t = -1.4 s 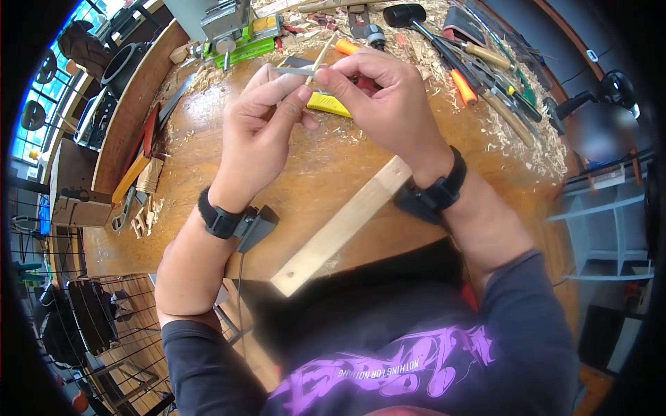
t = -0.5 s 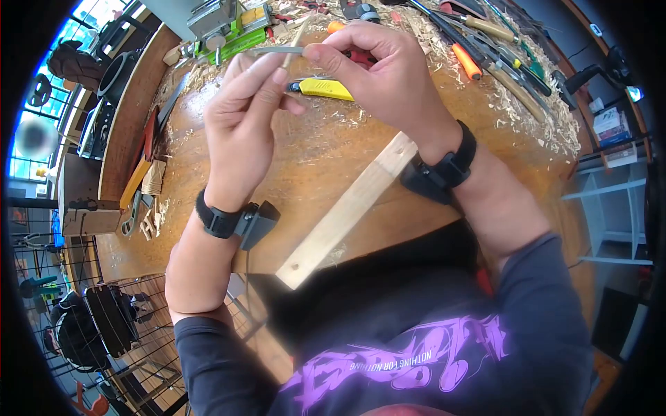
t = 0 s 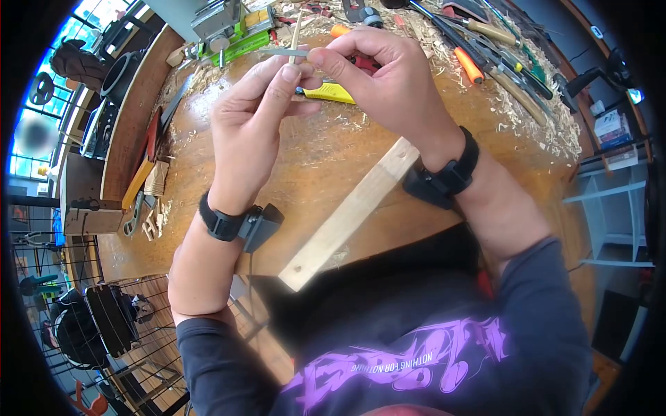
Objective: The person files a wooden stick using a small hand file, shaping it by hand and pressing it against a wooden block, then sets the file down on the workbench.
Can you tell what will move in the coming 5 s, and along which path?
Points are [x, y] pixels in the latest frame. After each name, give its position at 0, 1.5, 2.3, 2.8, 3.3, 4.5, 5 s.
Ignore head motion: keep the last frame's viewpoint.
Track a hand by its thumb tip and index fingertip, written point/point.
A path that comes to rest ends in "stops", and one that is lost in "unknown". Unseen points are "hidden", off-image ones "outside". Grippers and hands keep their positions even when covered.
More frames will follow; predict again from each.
small hand file with red handle: [298, 53] [300, 57] [305, 51] [313, 44] [308, 41] [301, 57] [283, 64]
left hand: [288, 72]/[301, 53] [284, 77]/[295, 55] [288, 83]/[295, 52] [281, 79]/[288, 43] [282, 76]/[289, 44] [277, 72]/[288, 55] [287, 74]/[298, 59]
right hand: [317, 62]/[323, 58] [315, 67]/[322, 61] [319, 59]/[326, 56] [331, 40]/[335, 56] [329, 49]/[332, 53] [316, 65]/[327, 62] [304, 69]/[316, 68]

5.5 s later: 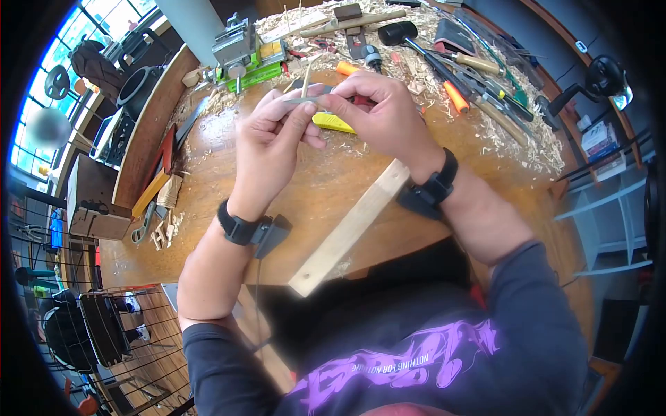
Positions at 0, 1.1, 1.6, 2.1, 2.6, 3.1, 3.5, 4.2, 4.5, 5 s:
small hand file with red handle: [308, 101] [316, 95] [314, 93] [310, 91] [308, 89] [314, 83] [317, 84] [315, 92] [310, 99] [310, 103]
left hand: [313, 108]/[318, 90] [303, 106]/[313, 99] [295, 103]/[304, 87] [297, 106]/[303, 86] [303, 110]/[309, 91] [306, 110]/[310, 85] [303, 111]/[307, 86] [308, 113]/[312, 91] [307, 115]/[316, 101] [301, 106]/[309, 88]

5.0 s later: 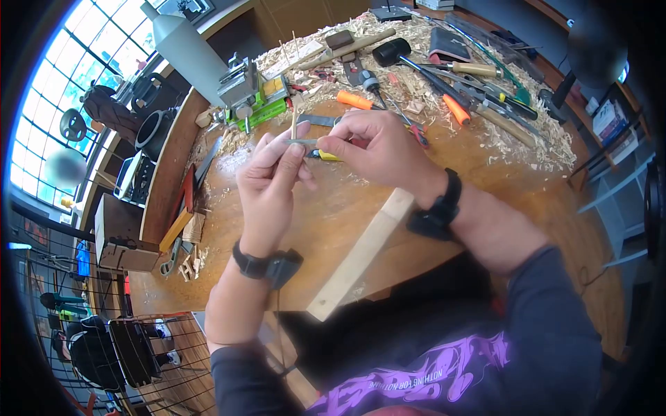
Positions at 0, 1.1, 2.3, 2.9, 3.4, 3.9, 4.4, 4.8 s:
thin wooden stick: [295, 125] [301, 126] [301, 117] [296, 117] [311, 122] stops
small hand file with red handle: [308, 142] [306, 146] [314, 129] [315, 132] [303, 142] [307, 140] [315, 137] [308, 141]
left hand: [299, 148]/[305, 129] [312, 155]/[314, 129] [297, 147]/[304, 129] [295, 145]/[296, 134] [306, 151]/[307, 135] [308, 154]/[308, 136] [305, 152]/[305, 140] [308, 154]/[308, 142]
right hand: [324, 146]/[333, 148] [322, 148]/[327, 144] [328, 135]/[332, 130] [328, 135]/[332, 132] [321, 144]/[326, 139] stops

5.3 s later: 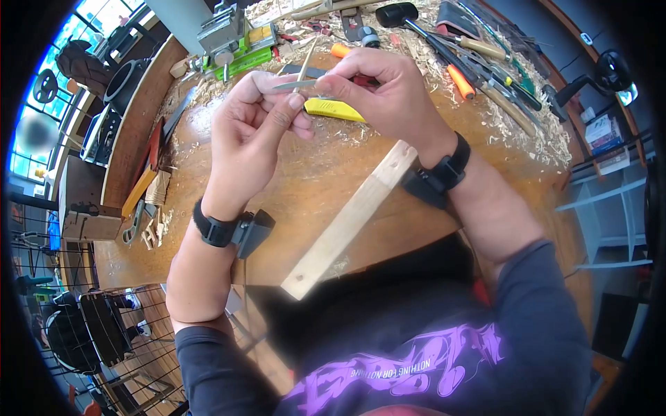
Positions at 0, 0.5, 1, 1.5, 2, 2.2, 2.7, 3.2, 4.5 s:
thin wooden stick: [305, 66] [302, 68] [302, 66] [314, 73] [311, 72] [296, 70] [298, 72] [289, 67] [288, 65]
small hand file with red handle: [305, 84] [296, 83] [302, 81] [303, 76] [295, 84] [297, 83] [299, 76] [311, 75] [299, 72]
left hand: [300, 100]/[303, 85] [303, 98]/[308, 72] [300, 100]/[306, 71] [304, 101]/[313, 86] [307, 100]/[309, 88] [298, 97]/[302, 82] [299, 97]/[301, 85] [290, 93]/[298, 66] [285, 90]/[299, 71]

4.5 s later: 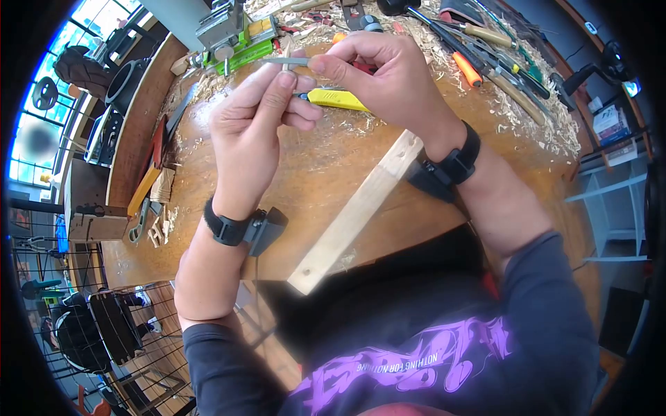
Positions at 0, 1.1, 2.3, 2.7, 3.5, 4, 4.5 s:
thin wooden stick: [286, 55] [284, 55] [288, 49] [296, 45] [286, 41] [299, 50] [302, 52]
left hand: [284, 80]/[298, 60] [287, 80]/[299, 57] [294, 83]/[291, 58] [294, 82]/[294, 57] [282, 79]/[288, 68] [294, 85]/[300, 77] [297, 83]/[306, 80]
right hand: [318, 68]/[320, 68] [317, 71]/[319, 70] [321, 69]/[331, 67] [325, 67]/[334, 67] [324, 68]/[333, 67] [321, 72]/[330, 68] [317, 74]/[325, 73]

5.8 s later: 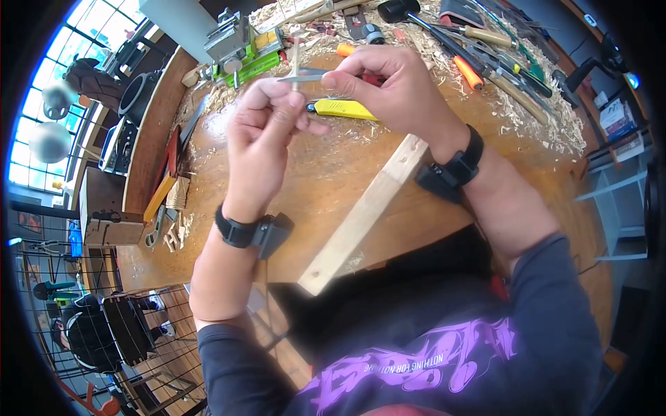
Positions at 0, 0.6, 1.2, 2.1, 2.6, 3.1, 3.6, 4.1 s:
thin wooden stick: [296, 64] [305, 68] [310, 71] [283, 60] [274, 54] [281, 55] [274, 54] [285, 61]
small hand file with red handle: [310, 78] [304, 82] [305, 77] [315, 65] [313, 80] stops
left hand: [290, 93]/[297, 85] [299, 100]/[305, 91] [304, 105]/[310, 89] [280, 95]/[291, 72] [277, 90]/[286, 70] [280, 92]/[286, 78] [273, 88]/[285, 77] [282, 93]/[290, 88]

